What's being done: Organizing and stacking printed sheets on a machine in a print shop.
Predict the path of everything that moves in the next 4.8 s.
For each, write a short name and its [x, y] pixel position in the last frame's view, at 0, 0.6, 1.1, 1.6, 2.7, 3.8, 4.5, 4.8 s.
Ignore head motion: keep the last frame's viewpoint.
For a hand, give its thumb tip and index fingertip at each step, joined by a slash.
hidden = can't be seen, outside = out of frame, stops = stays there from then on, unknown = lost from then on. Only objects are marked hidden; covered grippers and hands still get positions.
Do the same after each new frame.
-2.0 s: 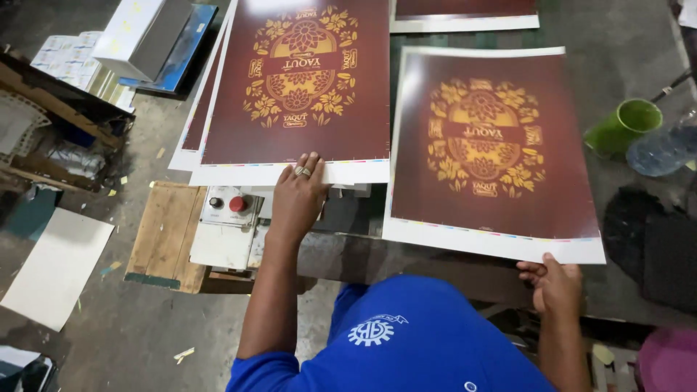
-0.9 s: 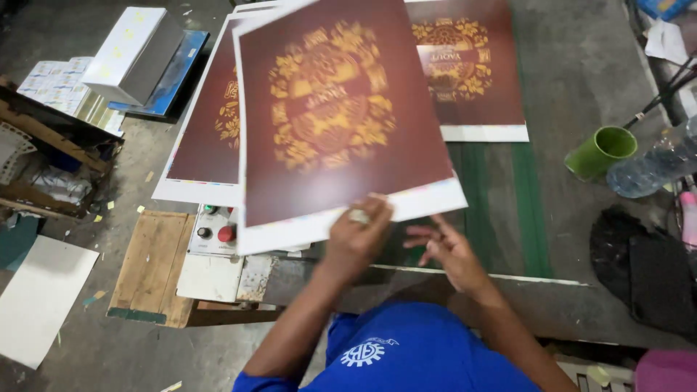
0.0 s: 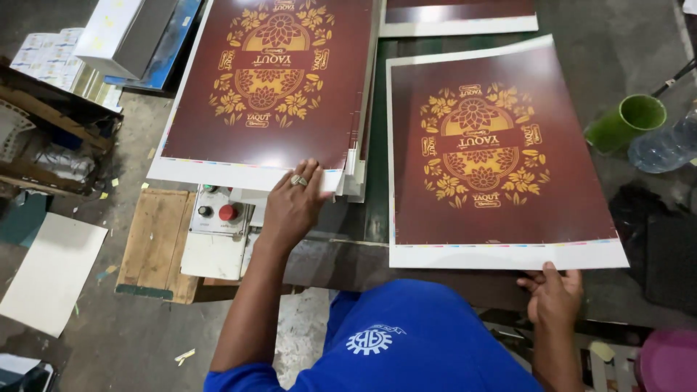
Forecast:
maroon and gold printed sheet: [479, 147] [457, 80] [461, 18] [461, 18] [461, 18] hidden hidden hidden
maroon and gold printed sheet: [271, 63] [272, 69] [329, 102] [464, 122] [454, 11] [454, 11] [454, 11] hidden
maroon and gold printed sheet: hidden hidden [211, 95] [211, 95] [276, 99] [478, 147] [462, 111] [480, 23]
left hand: [333, 192]/[316, 165] [309, 175]/[307, 169] [438, 241]/[430, 218] [347, 218]/[329, 172] [344, 205]/[340, 192] [318, 169]/[313, 140] [310, 163]/[308, 146] [291, 139]/[281, 144]
right hand: [547, 262]/[554, 249] [503, 176]/[503, 168] [447, 220]/[433, 199] [567, 258]/[578, 234] [516, 230]/[524, 218] [557, 267]/[558, 256] [519, 210]/[514, 204] [518, 225]/[520, 212]

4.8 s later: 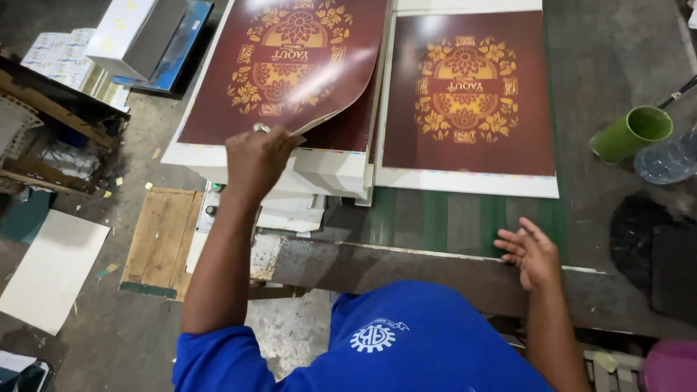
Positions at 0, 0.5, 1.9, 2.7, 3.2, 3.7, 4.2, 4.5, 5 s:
maroon and gold printed sheet: [292, 59] [355, 62] [469, 114] [484, 31] [484, 31] [484, 31] hidden hidden hidden
maroon and gold printed sheet: hidden [241, 66] [292, 67] [385, 123] [488, 152] [480, 154] [474, 91] stops
maroon and gold printed sheet: hidden hidden hidden [246, 83] [246, 83] [293, 66] [295, 67] [326, 82] [427, 121]
left hand: [300, 140]/[291, 144] [410, 193]/[411, 173] [319, 180]/[318, 169] [439, 250]/[438, 221] [337, 198]/[328, 164] [326, 176]/[320, 168] [277, 159]/[279, 143] [390, 207]/[393, 187] [368, 200]/[364, 181]
right hand: [522, 233]/[524, 219] [466, 219]/[457, 206] [533, 211]/[532, 204] [458, 230]/[448, 218] [561, 277]/[567, 264] [545, 266]/[550, 253] [533, 226]/[537, 215] [478, 229]/[474, 212] [523, 237]/[523, 227]

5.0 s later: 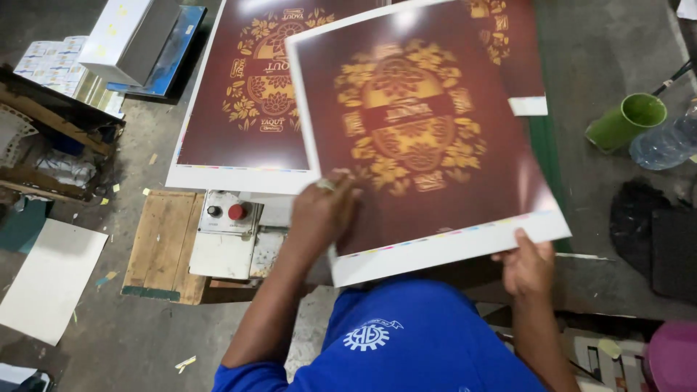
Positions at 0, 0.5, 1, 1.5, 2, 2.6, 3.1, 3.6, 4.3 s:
maroon and gold printed sheet: [408, 118] [473, 149] [449, 132] [420, 75] [420, 75] [420, 75] [420, 75] [420, 75] hidden
maroon and gold printed sheet: [267, 71] [278, 70] [275, 91] [277, 102] [380, 131] [461, 166] [461, 137] [454, 94] [454, 94]
maroon and gold printed sheet: hidden hidden hidden [261, 73] [261, 73] [261, 73] [288, 60] [276, 55] [407, 123]
left hand: [360, 200]/[355, 182] [306, 170]/[305, 164] [319, 180]/[314, 178] [380, 221]/[375, 208] [369, 213]/[365, 193] [327, 179]/[323, 147] [322, 149]/[317, 153] [306, 141]/[308, 132] [369, 212]/[356, 189]
right hand: [516, 231]/[515, 221] [564, 270]/[569, 257] [533, 228]/[534, 221] [476, 224]/[473, 210] [506, 238]/[509, 223] [562, 275]/[569, 263] [542, 235]/[548, 228] [513, 240]/[523, 228] [515, 242]/[517, 233]

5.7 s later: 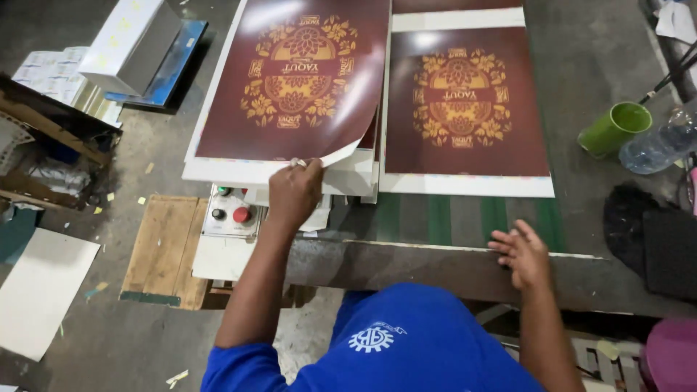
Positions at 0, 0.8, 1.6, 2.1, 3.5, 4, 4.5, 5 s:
maroon and gold printed sheet: [298, 72] [428, 136] [442, 175] [446, 109] outside outside outside hidden
maroon and gold printed sheet: hidden [295, 62] [295, 62] [285, 68] [507, 112] [455, 108] outside outside
maroon and gold printed sheet: hidden hidden hidden hidden [306, 55] [306, 55] [298, 67] [360, 94]
left hand: [324, 174]/[320, 174] [340, 175]/[331, 156] [309, 167]/[293, 158] [295, 151]/[285, 157] [362, 172]/[340, 133] [345, 166]/[334, 147] [325, 146]/[327, 139] [423, 232]/[426, 212]
right hand: [513, 232]/[517, 222] [511, 263]/[515, 254] [527, 289]/[538, 279] [513, 190]/[514, 185] [557, 260]/[560, 254] [518, 234]/[521, 226] [490, 209]/[490, 199] [471, 227]/[456, 208]

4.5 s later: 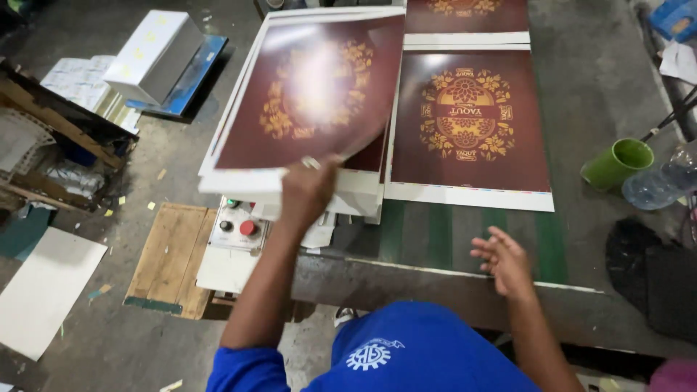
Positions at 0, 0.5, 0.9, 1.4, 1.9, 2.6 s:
maroon and gold printed sheet: [316, 89] [374, 121] [405, 126] [489, 183] [473, 136] [492, 70]
maroon and gold printed sheet: hidden [290, 73] [290, 73] [290, 73] [332, 62] [393, 116]
left hand: [337, 169]/[340, 162] [427, 259]/[431, 239] [419, 230]/[425, 209] [341, 175]/[338, 155] [338, 173]/[338, 167] [455, 259]/[450, 243]
right hand: [495, 237]/[496, 227] [475, 257]/[460, 236] [495, 253]/[494, 241] [570, 314]/[574, 302] [536, 233]/[536, 226] [462, 247]/[450, 239]

